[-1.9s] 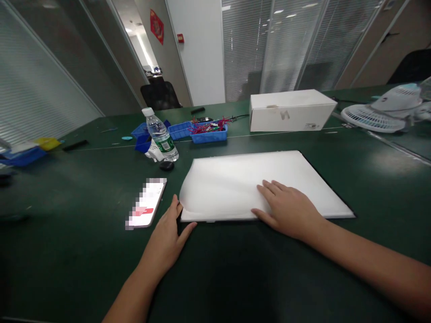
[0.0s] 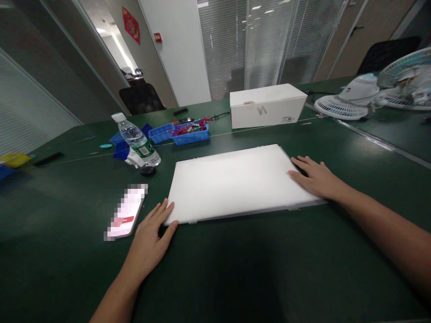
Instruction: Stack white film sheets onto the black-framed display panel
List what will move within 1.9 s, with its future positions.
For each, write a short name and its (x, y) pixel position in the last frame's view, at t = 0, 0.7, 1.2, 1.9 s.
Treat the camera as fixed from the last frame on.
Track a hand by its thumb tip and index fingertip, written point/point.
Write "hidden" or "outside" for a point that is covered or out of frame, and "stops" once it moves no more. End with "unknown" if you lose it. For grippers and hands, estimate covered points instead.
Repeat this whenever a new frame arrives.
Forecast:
left hand: (177, 221)/(172, 203) (176, 222)/(173, 203) (178, 222)/(166, 200) (175, 220)/(160, 199)
right hand: (289, 171)/(291, 159) (313, 201)/(293, 174) (294, 169)/(294, 172) (307, 169)/(300, 159)

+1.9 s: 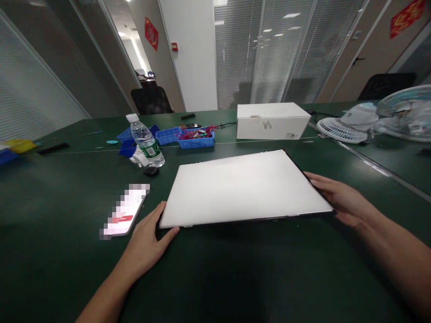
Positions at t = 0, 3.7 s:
left hand: (175, 224)/(162, 201) (251, 236)/(242, 221)

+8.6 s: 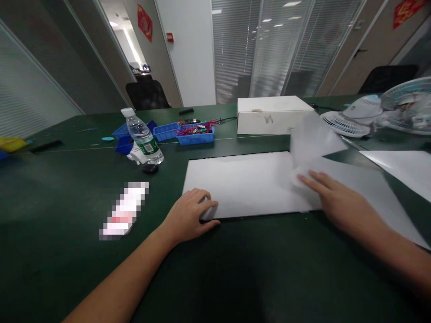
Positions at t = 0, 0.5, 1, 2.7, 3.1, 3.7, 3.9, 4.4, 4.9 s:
translucent white film sheet: (340, 175) (250, 184) (248, 185) (239, 186) (239, 186) (239, 186) hidden hidden hidden
glossy white film sheet: (405, 168) (405, 168) (405, 168) hidden (310, 150) (235, 189) (236, 188) (237, 189) (250, 187)
left hand: (217, 223)/(217, 207) (189, 185)/(186, 179) (212, 218)/(208, 192) (202, 223)/(197, 199) (202, 219)/(196, 197) (175, 181)/(174, 177) (176, 184)/(174, 179) (178, 187)/(176, 183) (189, 194)/(174, 195)
right hand: (325, 195)/(302, 177) (257, 206)/(239, 196) (286, 183)/(296, 167) unknown

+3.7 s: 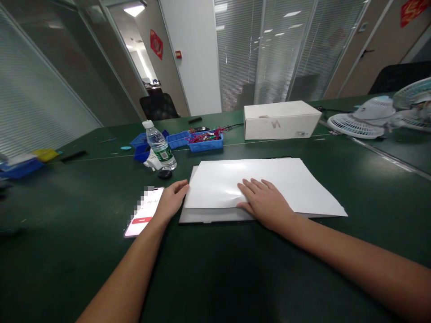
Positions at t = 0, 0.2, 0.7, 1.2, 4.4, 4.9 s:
black-framed display panel: (249, 192) (249, 192) (249, 192) (249, 192) (302, 219) (267, 192)
left hand: (189, 186)/(188, 181) (190, 188)/(188, 183) (192, 191)/(189, 188) (203, 197)/(188, 199) (247, 214)/(248, 208) (263, 240)/(266, 244)
right hand: (239, 203)/(239, 186) (235, 210)/(234, 191) (247, 211)/(243, 188) (301, 182)/(311, 171) unknown

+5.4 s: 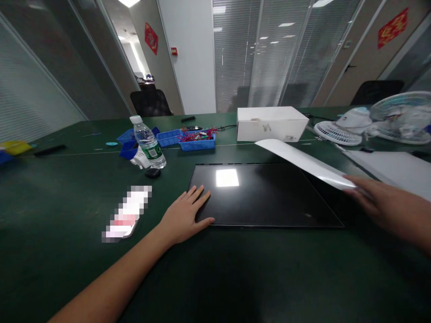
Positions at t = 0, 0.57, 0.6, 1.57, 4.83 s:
glossy white film sheet: (310, 163) (243, 191) (242, 194) (250, 194) (229, 216)
left hand: (214, 221)/(211, 193) (190, 201)/(184, 180) (193, 205)/(188, 182) (195, 208)/(195, 191) unknown
right hand: (350, 193)/(346, 178) (282, 214)/(266, 198) (282, 215)/(266, 199) (298, 194)/(298, 186) (250, 205)/(234, 197)

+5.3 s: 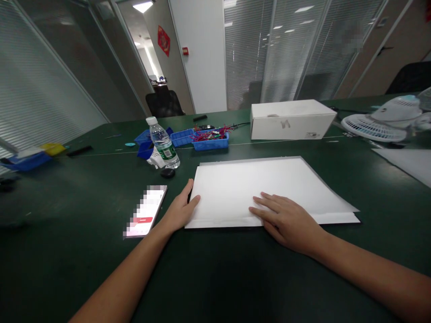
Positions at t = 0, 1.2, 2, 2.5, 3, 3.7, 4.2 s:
translucent white film sheet: (409, 163) (409, 163) (409, 163) (409, 163) (319, 183) (281, 191) (270, 193)
left hand: (198, 195)/(191, 180) (207, 205)/(203, 188) (204, 204)/(200, 187) (202, 204)/(198, 187) (208, 203)/(203, 186) (198, 189)/(198, 180) (207, 199)/(201, 182)
right hand: (265, 219)/(251, 210) (260, 230)/(251, 217) (315, 201)/(321, 192) unknown

